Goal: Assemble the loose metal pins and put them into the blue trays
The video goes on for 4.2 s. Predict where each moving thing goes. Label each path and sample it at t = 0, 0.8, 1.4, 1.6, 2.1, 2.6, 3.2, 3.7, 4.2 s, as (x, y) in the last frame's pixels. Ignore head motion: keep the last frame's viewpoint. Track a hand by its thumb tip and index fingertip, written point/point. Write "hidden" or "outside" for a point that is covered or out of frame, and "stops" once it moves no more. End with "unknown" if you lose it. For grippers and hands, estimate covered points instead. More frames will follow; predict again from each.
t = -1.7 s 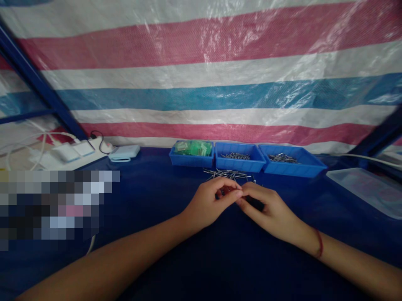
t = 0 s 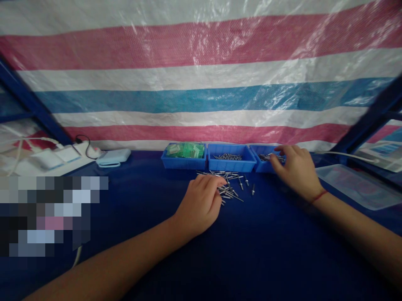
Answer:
silver metal pin: hidden hidden hidden (225, 191) (230, 190) (230, 189) (231, 188) (229, 190) (240, 202)
left hand: (216, 192)/(227, 185) (226, 200)/(226, 202) (229, 197)/(231, 191) (230, 199)/(226, 189) (229, 195)/(231, 195) (230, 194)/(231, 194) (228, 193)/(231, 194) (225, 191)/(229, 190) (230, 195)/(233, 194)
right hand: (271, 155)/(273, 151) (242, 185)/(237, 182) (234, 197)/(228, 198) (232, 202)/(226, 202) (230, 203)/(225, 199) (229, 201)/(224, 203) (230, 201)/(225, 205) (234, 195)/(231, 194) (242, 208)/(238, 207)

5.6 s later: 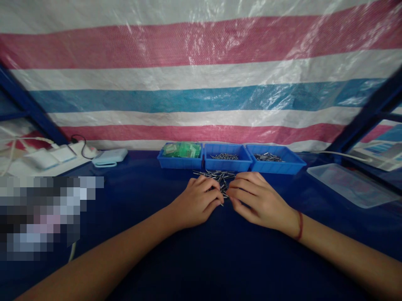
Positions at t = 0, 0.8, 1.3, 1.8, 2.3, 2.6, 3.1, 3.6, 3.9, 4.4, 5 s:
silver metal pin: hidden (225, 194) (225, 193) (226, 192) (226, 190) (229, 190) (237, 176) hidden hidden hidden hidden
left hand: (220, 200)/(222, 203) (223, 196)/(222, 194) (223, 195)/(225, 196) (223, 194)/(228, 195) (221, 191)/(227, 191) (220, 190)/(225, 191) (221, 192)/(223, 177) (216, 197)/(218, 196) (217, 194)/(217, 197) (223, 195)/(223, 187) (223, 196)/(226, 195)
right hand: (234, 199)/(227, 198) (228, 202)/(224, 203) (227, 204)/(223, 208) (226, 202)/(224, 207) (231, 193)/(230, 194) (234, 194)/(231, 192) (247, 180)/(245, 179) (253, 165)/(253, 161) (236, 189)/(232, 187) (227, 201)/(223, 201) (226, 201)/(224, 203)

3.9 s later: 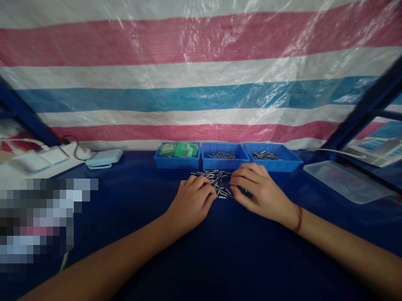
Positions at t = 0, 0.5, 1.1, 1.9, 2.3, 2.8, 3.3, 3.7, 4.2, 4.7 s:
silver metal pin: hidden (222, 191) (223, 192) (224, 194) (225, 188) (268, 143) hidden hidden hidden hidden
left hand: (215, 194)/(214, 197) (220, 195)/(221, 187) (221, 196)/(223, 195) (221, 195)/(225, 194) (217, 190)/(220, 189) (217, 190)/(222, 182) (208, 187)/(205, 185) (209, 188)/(207, 189) (223, 197)/(223, 197) (224, 197)/(223, 197)
right hand: (233, 189)/(229, 187) (224, 201)/(221, 201) (224, 202)/(221, 203) (226, 197)/(223, 198) (231, 192)/(226, 190) (269, 149)/(271, 153) (241, 175)/(239, 170) (236, 182)/(231, 178) (227, 193)/(225, 191) (227, 193)/(225, 195)

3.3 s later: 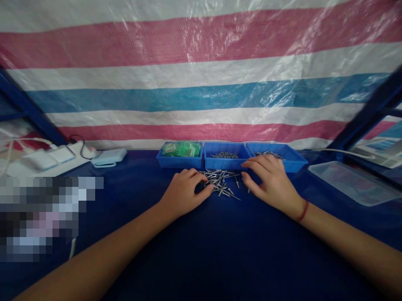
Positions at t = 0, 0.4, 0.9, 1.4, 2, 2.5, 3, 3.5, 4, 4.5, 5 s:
silver metal pin: hidden hidden (226, 191) (225, 192) (221, 189) (273, 149) hidden hidden hidden hidden hidden
silver metal pin: hidden hidden hidden hidden hidden hidden hidden (229, 184) (226, 189) (226, 191) (219, 191)
left hand: (211, 187)/(207, 185) (211, 188)/(210, 189) (225, 196)/(226, 197) (227, 197)/(226, 196) (221, 192)/(220, 191) (218, 189)/(219, 186) (216, 197)/(216, 193) (212, 185)/(214, 187) (222, 196)/(226, 190) (224, 198)/(226, 196) (221, 194)/(223, 191)
right hand: (244, 175)/(242, 169) (239, 182)/(234, 178) (229, 192)/(228, 191) (229, 193)/(228, 195) (229, 193)/(225, 193) (277, 147)/(276, 149) (243, 180)/(237, 176) (235, 188)/(230, 185) (231, 191)/(227, 189) (230, 194)/(230, 195) (230, 192)/(226, 190)

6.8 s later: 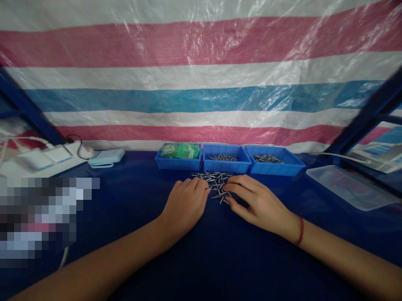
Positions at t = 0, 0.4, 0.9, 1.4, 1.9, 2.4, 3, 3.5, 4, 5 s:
left hand: (207, 190)/(205, 192) (218, 195)/(218, 195) (220, 194)/(222, 196) (217, 193)/(222, 193) (217, 193)/(221, 197) (212, 198)/(202, 191) (215, 194)/(212, 197) (223, 197)/(224, 196) (222, 199)/(225, 200) (216, 191)/(220, 193)
right hand: (230, 199)/(222, 192) (226, 201)/(219, 199) (225, 201)/(219, 201) (226, 198)/(222, 199) (229, 199)/(228, 199) (270, 153)/(273, 151) (227, 202)/(222, 192) (226, 204)/(223, 204) (225, 204)/(223, 206) (233, 197)/(230, 195)

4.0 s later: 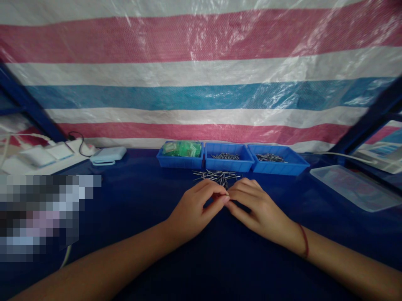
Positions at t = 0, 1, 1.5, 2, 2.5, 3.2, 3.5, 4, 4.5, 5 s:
silver metal pin: hidden hidden hidden hidden (227, 191) (227, 193) (227, 194) (230, 192) (236, 194) hidden
left hand: (225, 198)/(228, 199) (218, 190)/(222, 192) (222, 201)/(223, 193) (218, 194)/(220, 196) (225, 198)/(226, 188) (223, 195)/(226, 194) (222, 193)/(226, 194) (221, 192)/(224, 191) (224, 194)/(228, 195) (220, 200)/(221, 195)
right hand: (227, 203)/(226, 205) (237, 196)/(233, 194) (269, 151)/(271, 152) (234, 193)/(232, 188) (228, 201)/(226, 203) (230, 200)/(228, 203) (229, 199)/(228, 204) (232, 196)/(231, 199) (237, 196)/(239, 203) (270, 156)/(269, 156)

